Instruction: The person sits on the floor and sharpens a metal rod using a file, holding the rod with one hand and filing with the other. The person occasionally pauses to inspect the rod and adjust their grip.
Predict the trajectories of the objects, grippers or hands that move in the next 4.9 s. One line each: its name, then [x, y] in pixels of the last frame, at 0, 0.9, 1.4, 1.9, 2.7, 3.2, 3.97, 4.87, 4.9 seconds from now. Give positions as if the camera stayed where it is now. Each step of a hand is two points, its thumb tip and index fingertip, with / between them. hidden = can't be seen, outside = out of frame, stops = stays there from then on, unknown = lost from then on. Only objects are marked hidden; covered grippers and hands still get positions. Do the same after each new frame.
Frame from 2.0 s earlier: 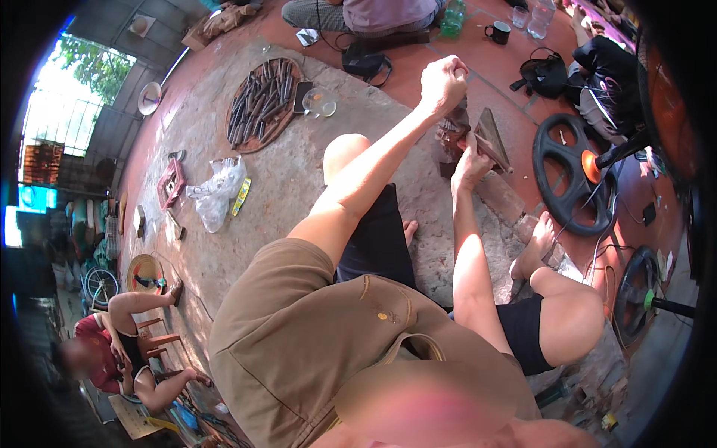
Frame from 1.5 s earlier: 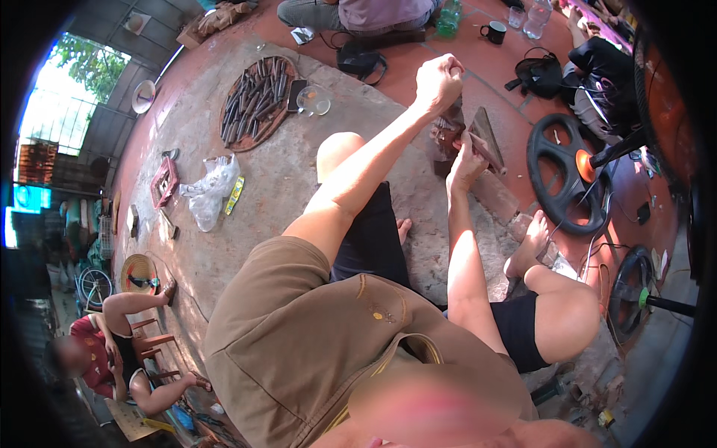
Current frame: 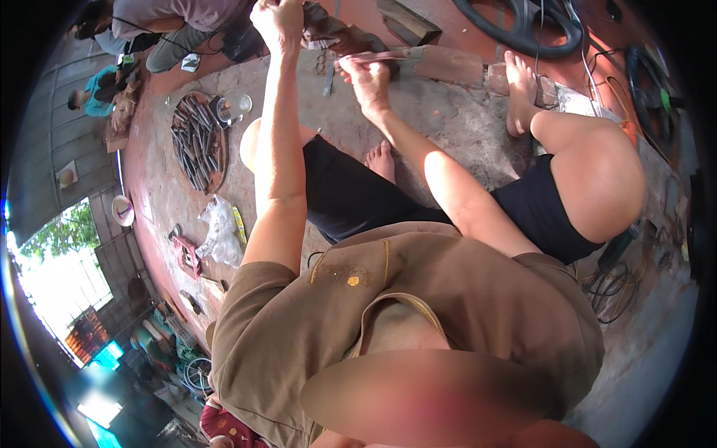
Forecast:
wooden-handled carving chisel: [367, 57] [373, 31] [373, 28] [371, 27] [380, 21] [385, 20] [387, 36] [390, 29] [391, 27]
dark carved wooden statue: [327, 31] [337, 48] stops
right hand: [345, 59]/[342, 62] [346, 34]/[348, 28] [343, 35]/[346, 29] [346, 32]/[349, 25] [348, 26]/[352, 24] stops

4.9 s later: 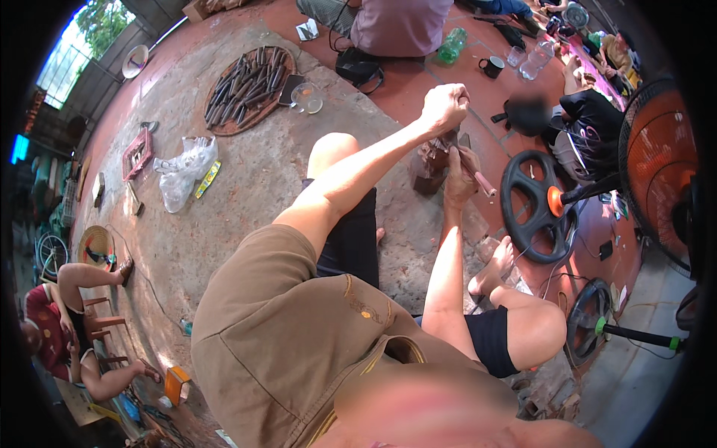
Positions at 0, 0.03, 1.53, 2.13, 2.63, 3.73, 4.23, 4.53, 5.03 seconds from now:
wooden-handled carving chisel: [474, 172] [476, 172] [462, 164] [461, 161] [469, 160] [469, 171] [459, 177] [467, 172] [465, 172]
dark carved wooden statue: [435, 152] [435, 152] [434, 151] [441, 139] [444, 136] [447, 138] [446, 140] [443, 137] [441, 136]
right hand: [455, 150]/[458, 149] [455, 150]/[458, 149] [446, 146]/[450, 148] [447, 145]/[450, 147] [454, 146]/[458, 142] [456, 153]/[456, 151] [447, 160]/[444, 163] [454, 150]/[454, 153] [449, 150]/[448, 154]

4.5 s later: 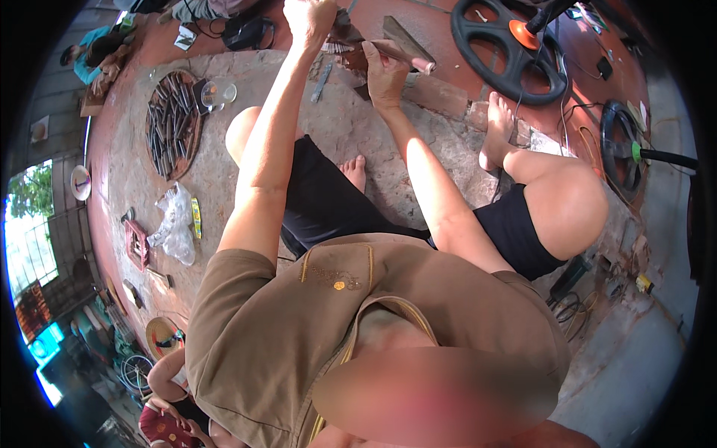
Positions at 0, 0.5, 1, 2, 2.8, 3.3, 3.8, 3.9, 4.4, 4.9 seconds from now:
wooden-handled carving chisel: [397, 54] [396, 55] [398, 54] [384, 63] [392, 55] stops
right hand: [365, 42]/[371, 45] [362, 45]/[366, 49] [369, 48]/[372, 48] [358, 58]/[352, 64] [368, 48]/[359, 55] [366, 51]/[364, 53] [366, 49]/[366, 51] [364, 53]/[365, 54] [369, 48]/[365, 50] [364, 46]/[361, 50]

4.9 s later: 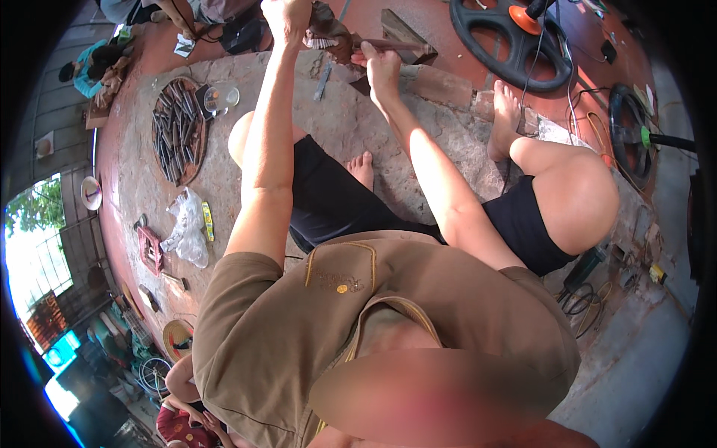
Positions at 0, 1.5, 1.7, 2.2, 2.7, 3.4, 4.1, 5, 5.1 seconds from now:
wooden-handled carving chisel: [388, 46] [391, 57] [397, 36] [396, 25] [389, 6] [405, 29] [399, 44] [394, 63] [388, 68]
dark carved wooden statue: [325, 30] [341, 38] [344, 40] [343, 46] [346, 40] [356, 47] [357, 45] [354, 40] [354, 39]
left hand: outside outside outside [345, 2]/outside outside outside outside outside outside
right hand: [360, 42]/[357, 47] [367, 55]/[367, 60] [373, 38]/[373, 45] [371, 32]/[371, 37] [367, 21]/[371, 25] [381, 40]/[381, 48] [380, 38]/[383, 38] [368, 58]/[372, 61] [366, 62]/[370, 64]

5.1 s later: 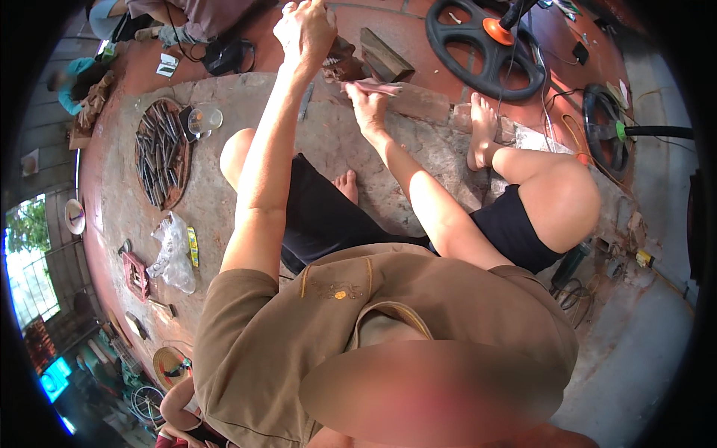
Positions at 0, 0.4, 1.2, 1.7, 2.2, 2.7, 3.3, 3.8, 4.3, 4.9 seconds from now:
wooden-handled carving chisel: [371, 87] [374, 82] [380, 70] [382, 82] [376, 83] [386, 76] [397, 65] [387, 57] [390, 65] [389, 57]
right hand: [350, 82]/[353, 84] [352, 77]/[354, 78] [360, 65]/[362, 69] [364, 78]/[365, 81] [356, 79]/[360, 80] [362, 72]/[363, 72] [372, 67]/[373, 72] [365, 61]/[366, 65] stops

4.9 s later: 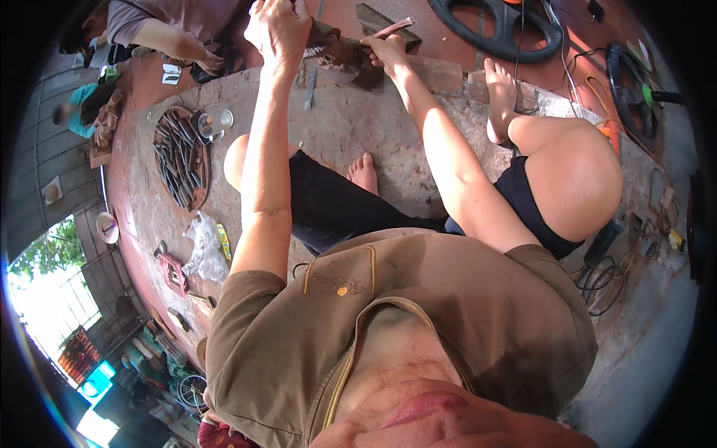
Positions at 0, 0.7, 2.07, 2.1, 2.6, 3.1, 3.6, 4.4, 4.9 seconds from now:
wooden-handled carving chisel: [387, 31] [387, 27] [382, 38] [382, 38] [379, 33] [380, 64] [390, 60] [411, 51] [396, 49]
dark carved wooden statue: [327, 44] [331, 42] [320, 51] [319, 51] [320, 50] [319, 55] [321, 61] [327, 62] [325, 70]
left hand: outside outside [292, 5]/[289, 4] [292, 5]/[288, 5] [294, 3]/[290, 3] [295, 9]/[287, 12] [299, 8]/[296, 8] [312, 8]/[311, 2] [312, 16]/[312, 9]
right hand: [362, 40]/[365, 46] [365, 39]/[374, 41] [362, 58]/[372, 60] [364, 62]/[374, 63] [361, 54]/[372, 56] [367, 77]/[374, 83] [371, 70]/[376, 76] [389, 59]/[393, 62] [373, 56]/[375, 57]

